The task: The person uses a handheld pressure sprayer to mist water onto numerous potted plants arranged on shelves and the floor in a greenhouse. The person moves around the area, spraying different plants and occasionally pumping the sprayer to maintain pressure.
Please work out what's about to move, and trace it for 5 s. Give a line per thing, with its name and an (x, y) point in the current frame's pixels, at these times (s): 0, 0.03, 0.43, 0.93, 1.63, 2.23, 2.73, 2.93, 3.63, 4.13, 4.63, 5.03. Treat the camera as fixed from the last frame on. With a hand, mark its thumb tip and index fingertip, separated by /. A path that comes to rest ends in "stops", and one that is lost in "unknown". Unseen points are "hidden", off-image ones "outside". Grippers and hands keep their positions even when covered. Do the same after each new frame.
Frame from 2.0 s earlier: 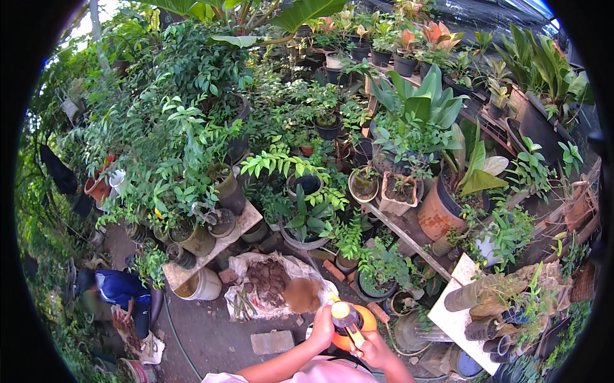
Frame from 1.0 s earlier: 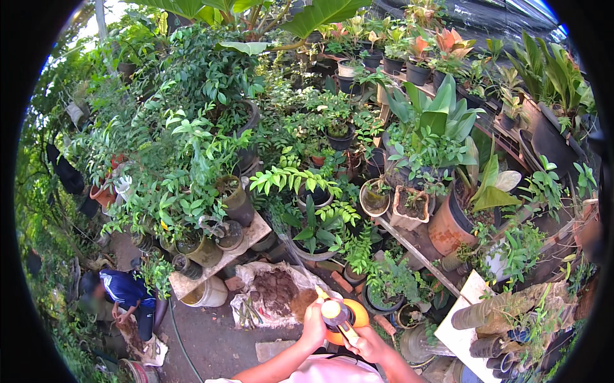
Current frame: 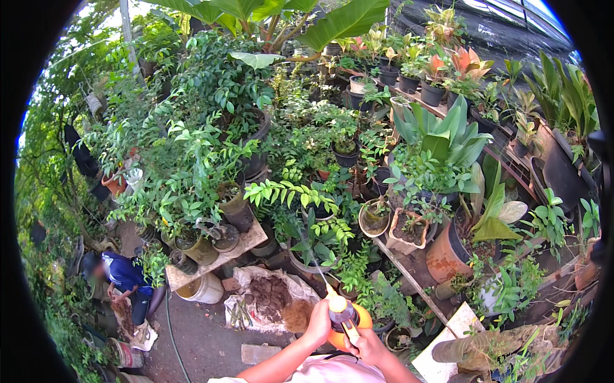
orange handheld pressure sprayer: (346, 321) (346, 321) (348, 317) (345, 322) (338, 325) (324, 320) (296, 324) (282, 317) (283, 329) (300, 338) (333, 363) outside
left hand: (327, 300)/(343, 303) (327, 300)/(343, 303) (329, 294)/(345, 298) (325, 299)/(342, 303) (320, 303)/(337, 307) (311, 296)/(328, 301) (285, 298)/(299, 306) (272, 292)/(289, 300) (274, 301)/(294, 310) (293, 309)/(310, 317) (330, 333)/(321, 329) (375, 381)/(389, 368)
right hand: (355, 336)/(347, 345) (355, 336)/(347, 345) (356, 335)/(347, 343) (352, 338)/(344, 346) (343, 344)/(338, 352) (326, 347)/(321, 349) (296, 348)/(291, 352) (281, 347)/(278, 348) (281, 362)/(280, 361) (300, 370)/(298, 366) (348, 381)/outside outside

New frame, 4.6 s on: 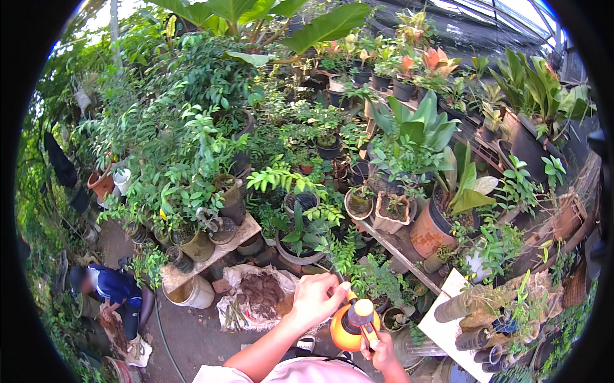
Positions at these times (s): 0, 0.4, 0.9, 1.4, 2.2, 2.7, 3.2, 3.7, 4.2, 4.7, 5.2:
orange handheld pressure sprayer: (356, 324) (387, 344) (401, 355) (413, 361) (389, 365) (371, 371) (363, 370) (358, 366) outside outside outside
left hand: (349, 292)/(339, 292) (397, 335)/(407, 319) (408, 341)/(427, 333) (423, 347)/(438, 338) (411, 333)/(427, 333) (393, 357)/(408, 361) (382, 340)/(402, 348) (379, 329)/(398, 334) (374, 359)/(383, 351) (358, 363)/(356, 372) (350, 382)/outside
right hand: (373, 340)/(363, 348) (394, 354)/(381, 358) (406, 364)/(397, 372) (413, 369)/(403, 377) (376, 375)/(379, 378) (362, 374)/(364, 375) (350, 376)/(352, 376) (344, 374)/(348, 367) outside outside outside

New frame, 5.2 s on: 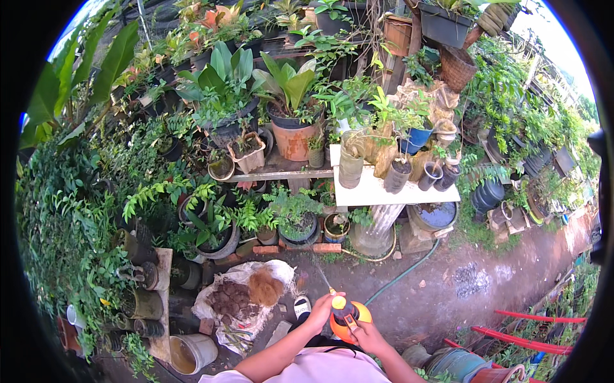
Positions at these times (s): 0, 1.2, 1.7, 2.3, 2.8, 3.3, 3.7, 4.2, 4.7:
orange handheld pressure sprayer: (348, 318) (363, 328) (357, 324) (355, 324) (355, 325) (357, 325) (358, 327) (363, 329) (354, 324)
left hand: (333, 292)/(344, 295) (347, 296)/(353, 297) (341, 290)/(344, 295) (337, 294)/(343, 296) (341, 294)/(345, 296) (343, 295)/(350, 295) (342, 297)/(339, 289) (366, 317)/(382, 308) (355, 312)/(363, 301)
right hand: (353, 325)/(350, 333) (373, 340)/(367, 347) (365, 335)/(360, 344) (364, 333)/(359, 342) (363, 335)/(358, 343) (364, 336)/(360, 344) (367, 335)/(361, 344) (369, 331)/(364, 340) (359, 326)/(357, 337)

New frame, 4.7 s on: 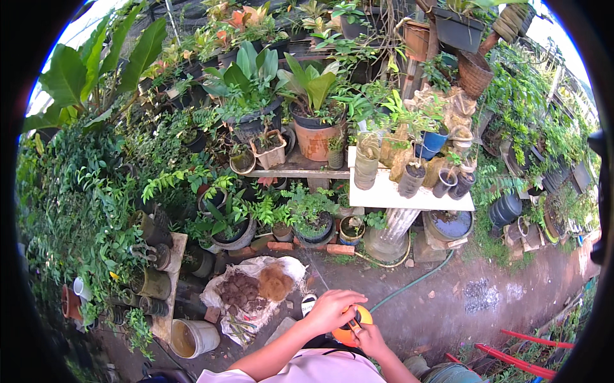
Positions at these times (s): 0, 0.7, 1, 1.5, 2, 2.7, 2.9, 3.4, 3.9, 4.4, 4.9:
orange handheld pressure sprayer: (352, 323) (315, 285) (302, 271) (298, 258) (301, 234) (322, 174) (337, 171) (364, 183) (365, 194) (377, 208) (362, 223)
left hand: (354, 309)/(363, 300) (320, 264)/(324, 254) (305, 249)/(308, 238) (296, 234)/(296, 217) (298, 230)/(291, 209) (288, 231)/(281, 209) (291, 233)/(286, 211) (317, 235)/(318, 216) (315, 233)/(319, 218) unknown
right hand: (357, 325)/(354, 336) (326, 289)/(324, 300) (314, 274)/(312, 284) (310, 261)/(307, 271) (317, 250)/(312, 263) (352, 200)/(339, 207) (362, 199)/(350, 205) (391, 216)/(376, 220) (395, 221)/(378, 230) (404, 232)/(386, 242) (388, 241)/(372, 253)

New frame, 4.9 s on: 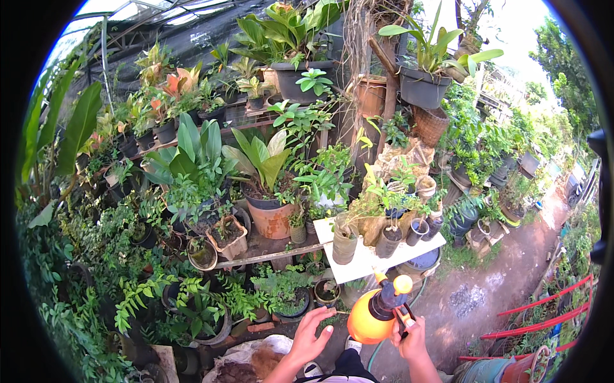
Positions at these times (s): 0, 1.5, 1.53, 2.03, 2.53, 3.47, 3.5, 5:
orange handheld pressure sprayer: (377, 310) (370, 280) (370, 282) (356, 316) (359, 304) (344, 297) (344, 298) (382, 322)
left hand: (332, 328)/(331, 314) (320, 335)/(319, 322) (320, 335)/(319, 322) (324, 336)/(322, 323) (325, 335)/(323, 321) (317, 335)/(315, 321) (317, 335)/(314, 321) (334, 332)/(333, 319)
right hand: (410, 319)/(394, 331) (407, 296)/(390, 304) (405, 296)/(388, 305) (382, 315)/(372, 327) (388, 312)/(376, 320) (370, 292)/(358, 303) (369, 292)/(357, 303) (412, 323)/(401, 335)

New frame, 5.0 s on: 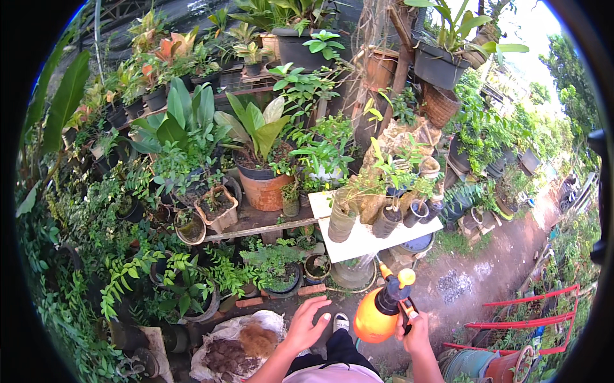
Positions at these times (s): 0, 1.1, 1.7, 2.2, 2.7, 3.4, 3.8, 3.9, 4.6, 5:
orange handheld pressure sprayer: (381, 308) (415, 291) (428, 276) (436, 279) (451, 278) (448, 282) (446, 285) (445, 285) (436, 300) (432, 304)
left hand: (329, 317)/(329, 303) (379, 305)/(376, 292) unknown
right hand: (412, 312)/(400, 323) (438, 295)/(427, 310) (444, 279)/(440, 291) (453, 281)/(447, 294) (463, 282)/(457, 293) (462, 287)/(455, 300) (460, 291)/(452, 304) (461, 291)/(451, 305) (429, 317)/(423, 311) (418, 319)/(415, 316)

